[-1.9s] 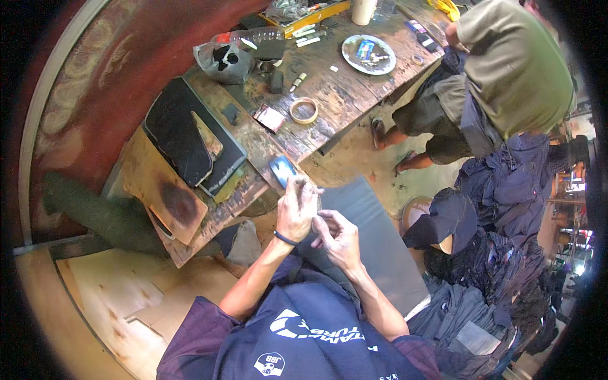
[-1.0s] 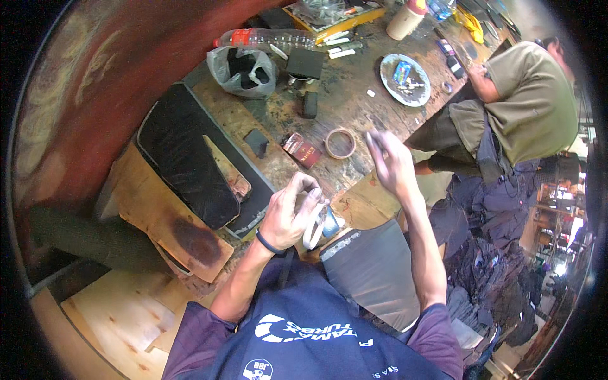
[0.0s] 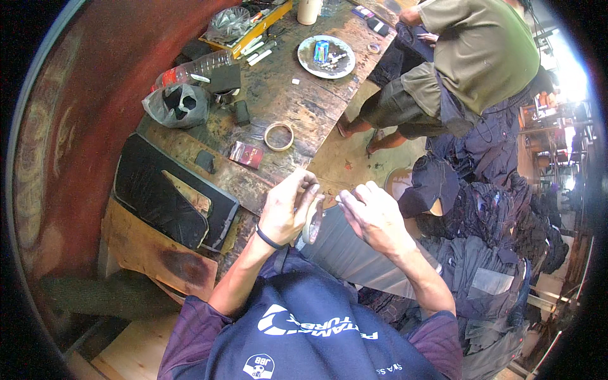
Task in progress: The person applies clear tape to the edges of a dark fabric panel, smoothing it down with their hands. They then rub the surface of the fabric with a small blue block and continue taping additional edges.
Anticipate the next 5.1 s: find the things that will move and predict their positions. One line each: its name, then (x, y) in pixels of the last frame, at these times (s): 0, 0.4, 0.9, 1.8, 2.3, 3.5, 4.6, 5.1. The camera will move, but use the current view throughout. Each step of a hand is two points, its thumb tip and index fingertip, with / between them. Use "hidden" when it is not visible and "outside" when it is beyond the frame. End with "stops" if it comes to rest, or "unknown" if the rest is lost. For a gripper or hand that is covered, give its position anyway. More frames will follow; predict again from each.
roll of clear tape: (313, 220) (300, 212) (307, 191) (328, 191) (351, 193) (360, 209) (376, 194) (400, 219)
small pale lighter: (339, 199) (313, 117) stops
left hand: (315, 189)/(313, 183) (295, 175)/(293, 174) (298, 159)/(296, 157) (328, 169)/(326, 162) (292, 150)/(294, 144) (360, 187)/(358, 182) (361, 161)/(357, 159) (369, 162)/(363, 162)
right hand: (348, 208)/(345, 193) (312, 123)/(314, 114) (345, 154)/(351, 156) (332, 175)/(334, 171) (358, 177)/(357, 177) (363, 201)/(362, 200) (369, 216)/(389, 197) (393, 236)/(399, 229)

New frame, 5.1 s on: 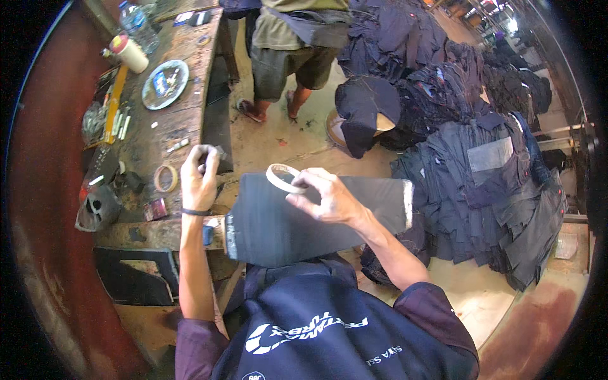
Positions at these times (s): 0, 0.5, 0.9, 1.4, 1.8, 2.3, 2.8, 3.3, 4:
roll of clear tape: (286, 178) (351, 172) (367, 170) (360, 166) (352, 139) (293, 91) (287, 89) (293, 90) (295, 87)
left hand: (218, 151)/(217, 154) (221, 140)/(222, 144) (240, 144)/(241, 147) (225, 173)/(226, 181) (210, 186)/(209, 195) (223, 214)/(223, 222) (231, 221)/(228, 225) stops
right hand: (289, 200)/(295, 187) (350, 186)/(354, 174) (372, 171)/(376, 163) (352, 160)/(361, 162) (337, 132)/(350, 133) (275, 94)/(286, 86) (273, 94)/(281, 84) (281, 93)/(286, 83) (284, 90)/(292, 79)

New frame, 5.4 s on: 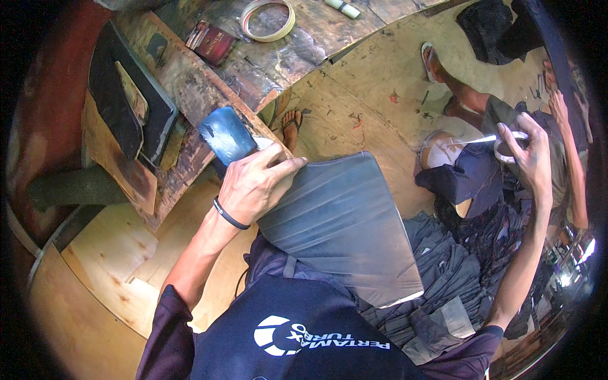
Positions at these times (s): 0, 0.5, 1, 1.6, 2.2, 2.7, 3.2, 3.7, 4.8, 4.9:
roll of clear tape: (511, 146) (511, 142) (505, 125) (494, 116) (497, 124) (503, 141) (496, 176) (463, 234) (422, 248) (420, 248)
left hand: (289, 177)/(303, 162) (307, 185)/(313, 164) (321, 191)/(318, 162) (342, 195)/(328, 159) (352, 196)/(332, 159) (364, 195)/(344, 159) (364, 190)/(355, 150) (348, 181)/(358, 146) (361, 193)/(377, 165) (364, 195)/(379, 166)
right hand: (503, 125)/(519, 133) (503, 120)/(520, 127) (495, 101)/(514, 113) (482, 95)/(494, 104) (484, 101)/(500, 113) (492, 119)/(501, 130) (489, 154)/(500, 169) (460, 217)/(465, 229) (416, 236)/(424, 242) (415, 236)/(423, 241)

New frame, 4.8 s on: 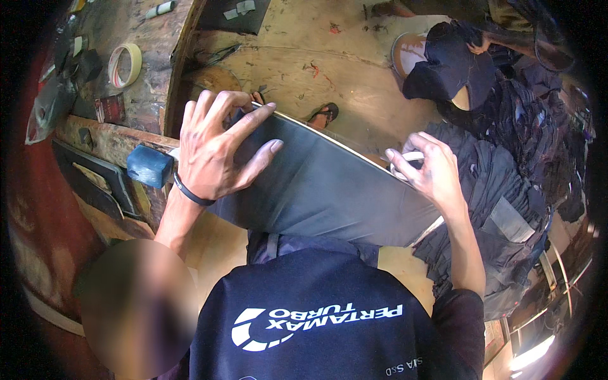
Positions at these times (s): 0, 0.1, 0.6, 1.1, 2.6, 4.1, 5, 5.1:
roll of clear tape: (408, 165) (405, 166) (403, 170) (398, 172) (394, 168) (448, 200) (446, 212) (446, 212)
left hand: (272, 145)/(269, 107) (278, 145)/(273, 107) (286, 150)/(290, 107) (305, 173)/(316, 123) (361, 202)/(373, 163) (343, 187)/(362, 156) (338, 183)/(357, 152) (339, 183)/(358, 151)
right hand: (391, 155)/(409, 157) (389, 156)/(407, 156) (386, 163)/(403, 159) (385, 166)/(400, 161) (380, 162)/(395, 151) (451, 196)/(450, 204) (444, 205)/(442, 212) (444, 206)/(441, 213)

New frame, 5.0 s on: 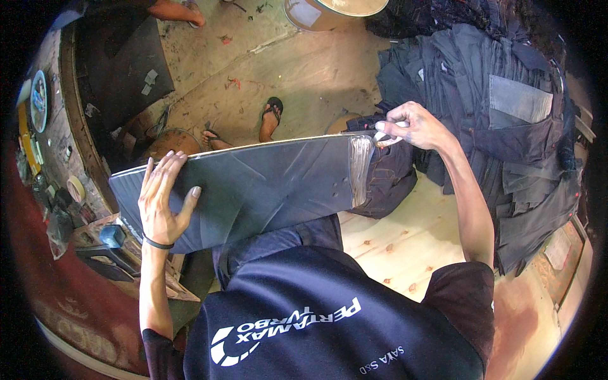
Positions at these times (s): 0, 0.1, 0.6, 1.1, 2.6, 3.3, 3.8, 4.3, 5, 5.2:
roll of clear tape: (390, 134) (391, 134) (391, 135) (396, 135) (390, 138) (388, 138) (388, 142) (380, 156) (380, 162) (374, 168)
left hand: (193, 189)/(183, 156) (193, 188)/(183, 155) (194, 186)/(185, 154) (204, 189)/(191, 155) (302, 193)/(304, 147) (315, 156)/(323, 132) (311, 157)/(328, 136) (345, 159)/(360, 136) (361, 159)/(368, 142) (358, 160)/(365, 143)
right hand: (377, 127)/(388, 138) (378, 129)/(388, 138) (378, 132)/(390, 141) (383, 129)/(397, 137) (377, 133)/(390, 142) (375, 132)/(388, 144) (375, 133)/(386, 143) (369, 144)/(379, 159) (380, 149)/(376, 160) (367, 153)/(369, 154)

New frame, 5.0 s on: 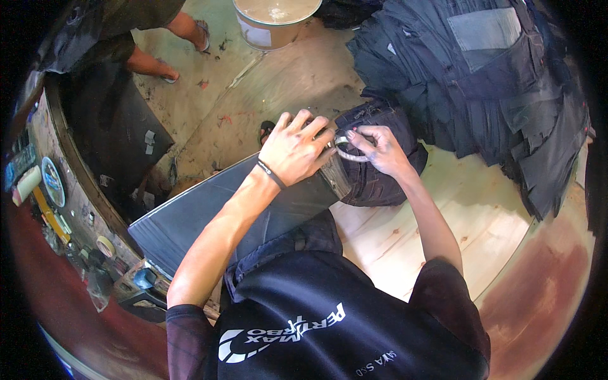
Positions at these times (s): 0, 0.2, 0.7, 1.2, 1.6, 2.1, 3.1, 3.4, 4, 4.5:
roll of clear tape: (354, 146) (354, 155) (352, 151) (352, 154) (346, 147) (386, 198) (319, 162) (150, 278) (96, 238) (77, 218)
left hand: (329, 150)/(330, 133) (328, 152)/(329, 134) (328, 156)/(330, 136) (334, 165)/(329, 139) (330, 174)/(329, 141) (335, 166)/(325, 139) (229, 251)/(203, 237) (175, 289)/(151, 284) (145, 294)/(136, 289) (155, 272)/(146, 265)
right hand: (346, 135)/(352, 146) (339, 143)/(346, 144) (333, 141)/(332, 138) (334, 138)/(331, 134) (339, 144)/(343, 137) (387, 185)/(388, 183) (337, 132)/(335, 96) (168, 265)/(139, 241) (107, 234)/(99, 230) (101, 205)/(96, 198)

